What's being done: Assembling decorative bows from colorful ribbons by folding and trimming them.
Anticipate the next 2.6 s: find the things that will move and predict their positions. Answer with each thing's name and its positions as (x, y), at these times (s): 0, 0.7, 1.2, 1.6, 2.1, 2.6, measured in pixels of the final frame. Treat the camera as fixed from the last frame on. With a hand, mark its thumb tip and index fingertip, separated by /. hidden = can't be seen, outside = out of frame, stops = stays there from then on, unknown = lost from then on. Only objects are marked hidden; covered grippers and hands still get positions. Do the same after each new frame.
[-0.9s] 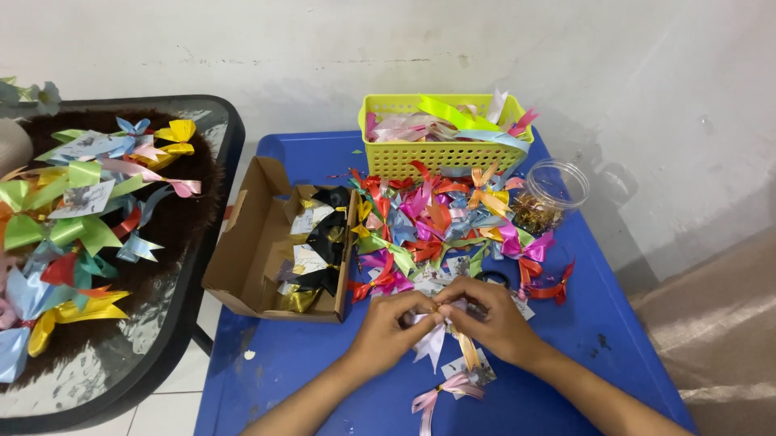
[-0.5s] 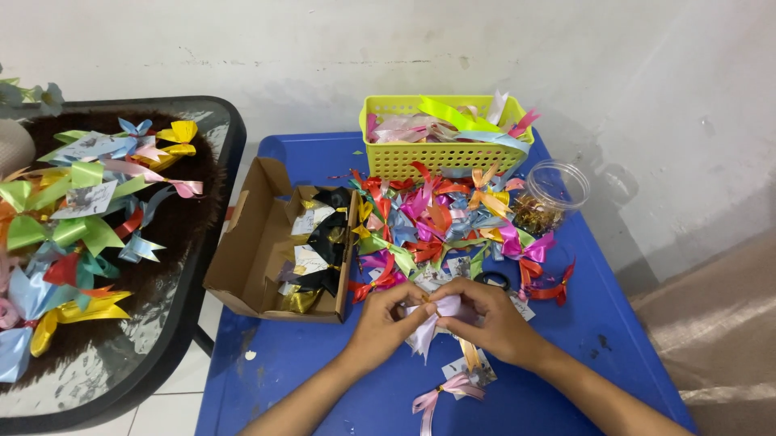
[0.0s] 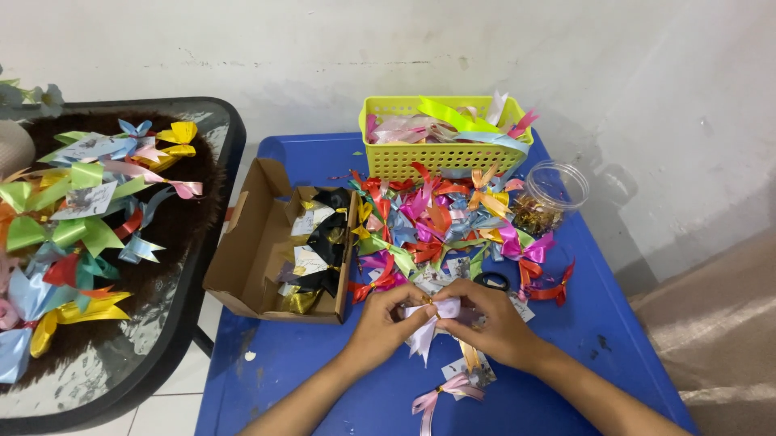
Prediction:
pale lilac ribbon bow: (430, 320) (432, 317) (436, 319) (442, 324) (447, 328) (449, 329)
right hand: (437, 325)/(434, 299) (437, 322)/(436, 305) (437, 317)/(442, 307) (443, 303)/(441, 306) (441, 304)/(443, 313) (441, 306)/(442, 303)

